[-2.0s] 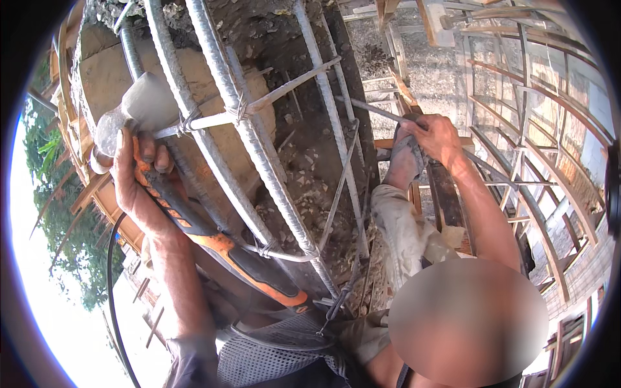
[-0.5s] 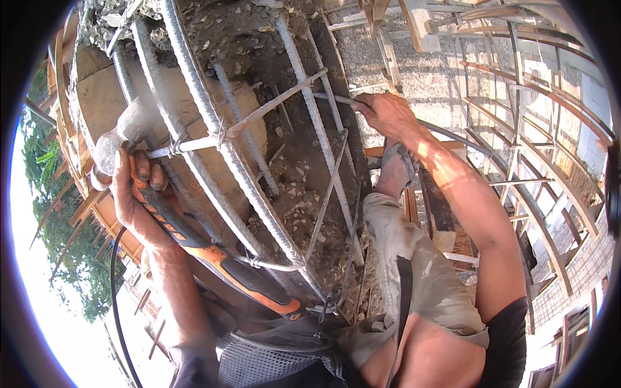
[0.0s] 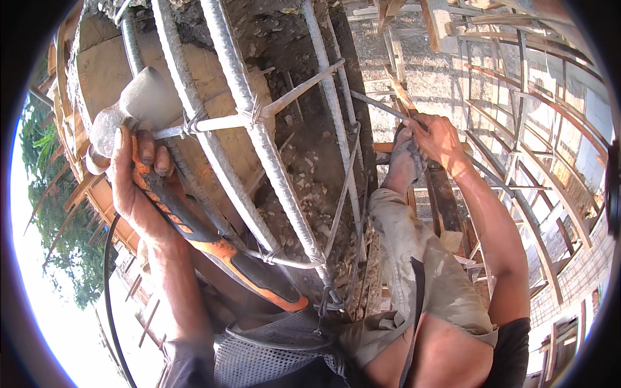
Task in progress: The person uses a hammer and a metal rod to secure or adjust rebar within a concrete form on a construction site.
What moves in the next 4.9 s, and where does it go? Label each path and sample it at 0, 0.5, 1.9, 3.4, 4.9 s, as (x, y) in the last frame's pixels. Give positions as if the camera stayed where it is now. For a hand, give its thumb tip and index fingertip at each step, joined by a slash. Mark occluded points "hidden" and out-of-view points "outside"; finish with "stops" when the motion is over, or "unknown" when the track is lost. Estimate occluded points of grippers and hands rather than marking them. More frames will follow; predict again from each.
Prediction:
metal rod: (437, 134) (435, 112) (423, 113) (453, 100) (445, 117)
left hand: (120, 140)/(133, 131) (121, 138)/(133, 134) (119, 138)/(130, 124) (120, 136)/(131, 129) (121, 141)/(136, 115)
right hand: (404, 121)/(412, 127) (398, 113)/(403, 109) (401, 113)/(404, 113) (431, 87)/(439, 90) (397, 101)/(387, 90)

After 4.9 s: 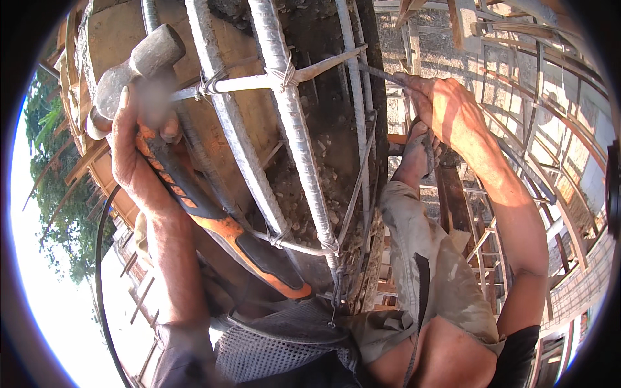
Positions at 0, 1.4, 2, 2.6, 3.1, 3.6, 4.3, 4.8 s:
metal rod: (462, 114) (452, 111) (465, 94) (452, 96) (492, 123) (480, 133) (443, 113) (451, 116)
left hand: (124, 109)/(142, 83) (123, 106)/(137, 87) (123, 107)/(137, 85) (125, 104)/(138, 89) (125, 106)/(139, 92) (122, 108)/(139, 83) (121, 112)/(137, 95) (122, 105)/(134, 97)
right hand: (415, 93)/(405, 81) (392, 91)/(385, 80) (435, 89)/(430, 79) (398, 83)/(392, 73) (485, 124)/(481, 117) (459, 116)/(459, 108) (405, 96)/(407, 91) (425, 114)/(426, 105)

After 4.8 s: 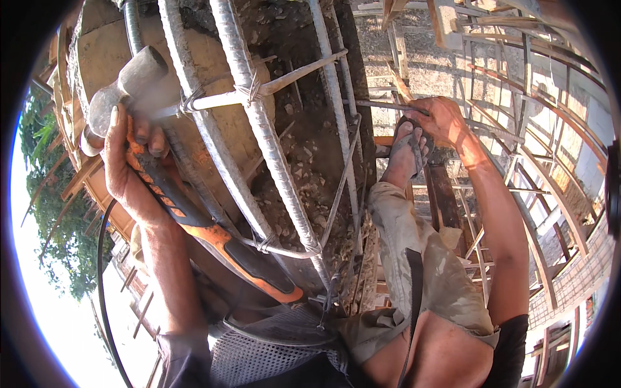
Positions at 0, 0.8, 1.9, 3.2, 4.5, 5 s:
metal rod: (437, 114) (444, 120) (432, 99) (457, 109) (455, 121) (437, 112)
right hand: (411, 115)/(411, 105) (423, 111)/(425, 106) (380, 84)/(385, 81) (439, 116)/(443, 109) (434, 124)/(437, 118) (391, 96)/(398, 97)

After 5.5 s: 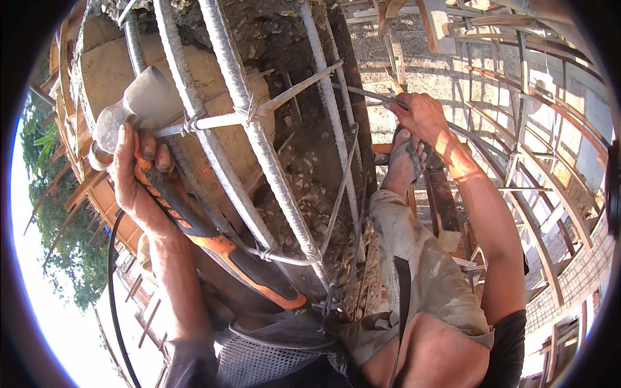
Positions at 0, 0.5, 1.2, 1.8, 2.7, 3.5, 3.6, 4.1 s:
metal rod: (429, 116) (467, 96) (431, 144) (397, 130) (446, 107) (432, 132) (436, 132) (436, 108)
right hand: (390, 106)/(399, 107) (436, 108)/(443, 102) (418, 141)/(422, 147) (364, 128)/(377, 129) (423, 113)/(427, 111) (409, 121)/(415, 126) (414, 121)/(420, 127) (408, 110)/(414, 109)

